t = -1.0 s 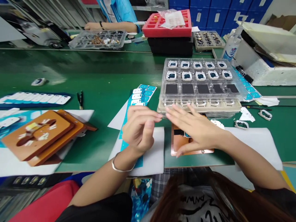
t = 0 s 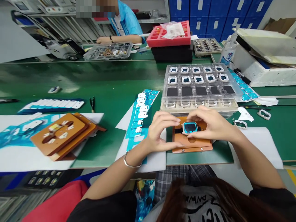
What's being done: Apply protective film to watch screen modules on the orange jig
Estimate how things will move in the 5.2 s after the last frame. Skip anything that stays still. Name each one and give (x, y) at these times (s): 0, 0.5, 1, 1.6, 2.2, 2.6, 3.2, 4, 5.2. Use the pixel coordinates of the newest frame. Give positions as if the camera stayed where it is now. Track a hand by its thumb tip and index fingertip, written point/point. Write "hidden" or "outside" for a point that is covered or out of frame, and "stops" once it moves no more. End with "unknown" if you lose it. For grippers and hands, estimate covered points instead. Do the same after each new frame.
white watch case: (190, 128) (175, 131) (178, 135) (178, 132) (172, 128) (172, 128) (172, 124) (175, 135) (108, 86)
left hand: (186, 148)/(181, 125) (181, 150)/(168, 123) (184, 152)/(183, 131) (181, 152)/(178, 129) (176, 148)/(168, 124) (175, 146)/(171, 134) (168, 139)/(163, 134) (175, 144)/(173, 148) (115, 84)/(115, 81)
right hand: (187, 137)/(187, 123) (182, 128)/(183, 122) (181, 134)/(182, 136) (187, 136)/(183, 142) (211, 120)/(210, 121) (218, 124)/(209, 124) (208, 116)/(205, 118) (187, 137)/(179, 137) unknown

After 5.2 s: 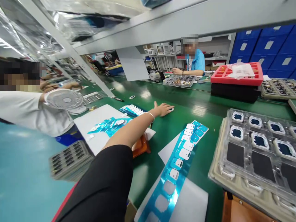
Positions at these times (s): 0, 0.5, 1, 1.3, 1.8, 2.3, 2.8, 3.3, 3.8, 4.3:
white watch case: (171, 109) (147, 119) stops
blue film strip with empty cutouts: (172, 179) (172, 179) (171, 190) (169, 182) (174, 183) hidden hidden hidden (186, 196) (186, 205)
blue film strip with white stickers: (187, 143) (187, 143) (193, 153) (201, 164) hidden hidden hidden hidden hidden hidden
left hand: (176, 109)/(176, 105) (170, 123)/(164, 119) (180, 169)/(177, 137) (179, 150)/(177, 142) (174, 167)/(171, 159) outside outside outside (185, 176)/(184, 164) (253, 178)/(252, 167)

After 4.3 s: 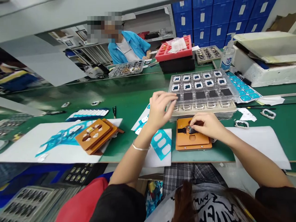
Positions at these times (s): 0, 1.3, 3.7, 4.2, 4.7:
white watch case: (175, 88) (186, 121) hidden hidden (196, 120)
left hand: (175, 102)/(178, 100) (189, 135)/(186, 128) (189, 122)/(191, 122) (191, 136)/(196, 136) (182, 128)/(188, 128)
right hand: (193, 125)/(190, 128) (190, 123)/(187, 115) unknown

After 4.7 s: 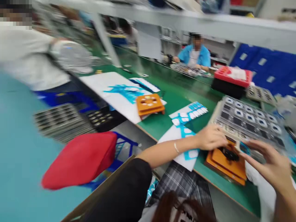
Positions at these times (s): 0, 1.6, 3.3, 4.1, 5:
white watch case: (243, 148) (229, 152) (228, 152) (227, 151) (229, 147)
left hand: (227, 146)/(225, 149) (221, 136)/(218, 142) (220, 137)/(217, 141) (221, 157)/(220, 147) (227, 159)/(234, 140)
right hand: (241, 157)/(244, 146) (229, 159)/(231, 148) (241, 145)/(237, 146) (228, 155)/(227, 149) (225, 153)/(228, 145)

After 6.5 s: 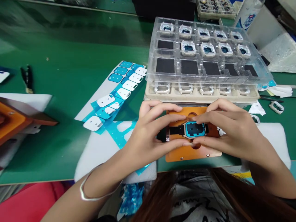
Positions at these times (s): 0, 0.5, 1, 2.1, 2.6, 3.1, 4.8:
left hand: (188, 142)/(188, 119) (172, 122)/(184, 117) (183, 137)/(194, 123) (192, 145)/(193, 120) (177, 138)/(180, 118) (168, 128)/(180, 116) (184, 116)/(180, 105)
right hand: (194, 137)/(196, 127) (198, 136)/(197, 127) (210, 129)/(207, 125) (194, 139)/(195, 130) (196, 135)/(200, 132) (195, 137)/(200, 132) unknown

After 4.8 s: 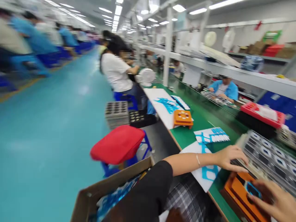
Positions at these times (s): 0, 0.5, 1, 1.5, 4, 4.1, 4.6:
white watch case: hidden (255, 173) (252, 176) (256, 182) hidden hidden hidden
blue film strip with empty cutouts: (207, 160) (207, 160) (207, 160) (207, 160) (208, 160) (207, 158) (203, 149)
black film piece with white backing: hidden (255, 173) (254, 177) (255, 185) hidden hidden hidden
left hand: (246, 173)/(246, 167) (247, 186)/(253, 162) (244, 193)/(259, 168) (246, 197)/(266, 181) (205, 153)/(201, 138) (203, 152)/(201, 135) (203, 135)/(199, 131)

